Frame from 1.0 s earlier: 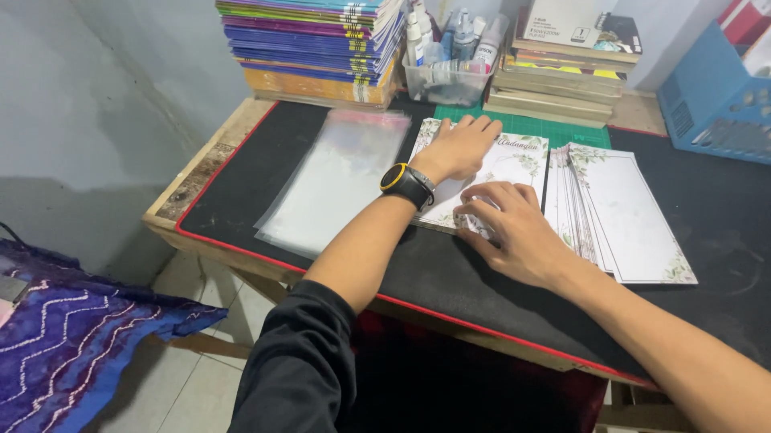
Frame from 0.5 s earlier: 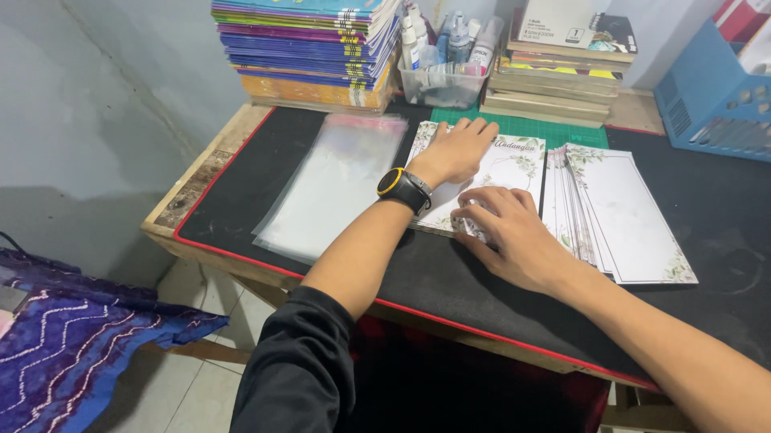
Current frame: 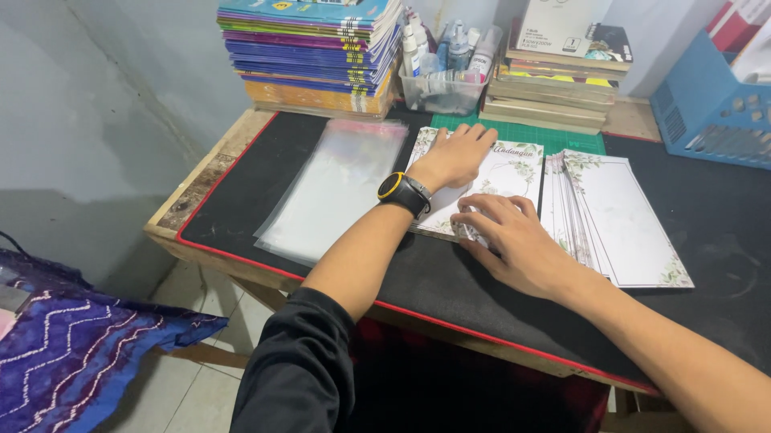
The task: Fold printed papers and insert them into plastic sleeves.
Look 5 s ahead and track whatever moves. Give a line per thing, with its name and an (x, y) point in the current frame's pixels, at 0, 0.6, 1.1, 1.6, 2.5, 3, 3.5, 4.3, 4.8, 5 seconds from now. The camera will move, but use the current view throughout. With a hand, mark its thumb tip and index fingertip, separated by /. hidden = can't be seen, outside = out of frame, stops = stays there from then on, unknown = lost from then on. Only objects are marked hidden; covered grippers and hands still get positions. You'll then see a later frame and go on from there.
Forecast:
white floral invitation card: (624, 220) (624, 220) (624, 220) (624, 220) (628, 224) (648, 219) (587, 125) (552, 190) (493, 155) (487, 165)
left hand: (468, 158)/(492, 138) (469, 158)/(492, 139) (468, 158)/(491, 140) (479, 149)/(482, 145) (486, 158)/(479, 148) (494, 154)/(490, 141) (509, 111)/(536, 87) (512, 142)/(530, 131) (479, 128)/(448, 83) (481, 134)/(439, 88)
right hand: (464, 244)/(455, 224) (469, 245)/(454, 221) (470, 246)/(455, 221) (571, 175)/(589, 144) (579, 209)/(617, 163) (661, 184)/(654, 183) (574, 191)/(531, 147) (611, 175)/(597, 141) (523, 206)/(533, 152) (510, 219)/(524, 167)

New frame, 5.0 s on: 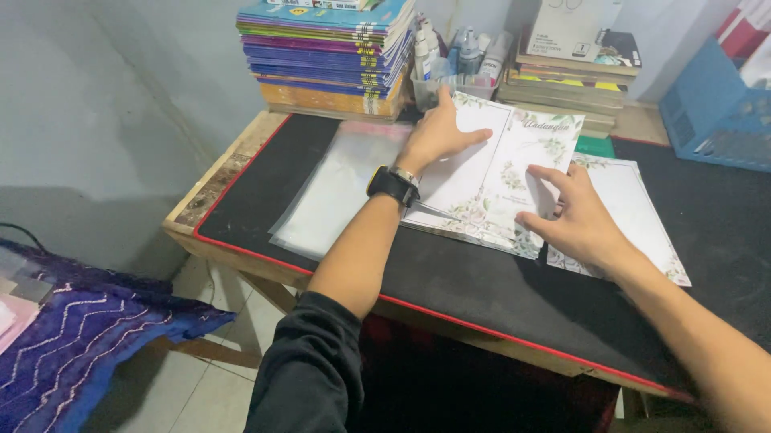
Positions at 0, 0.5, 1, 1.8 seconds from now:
white floral invitation card: (496, 166) (482, 183) stops
left hand: (490, 137)/(448, 93) (488, 166)/(450, 126) (492, 174)/(451, 133) (492, 174)/(453, 133)
right hand: (519, 220)/(532, 169) (492, 241)/(506, 192) (493, 247)/(496, 208) (488, 244)/(493, 214)

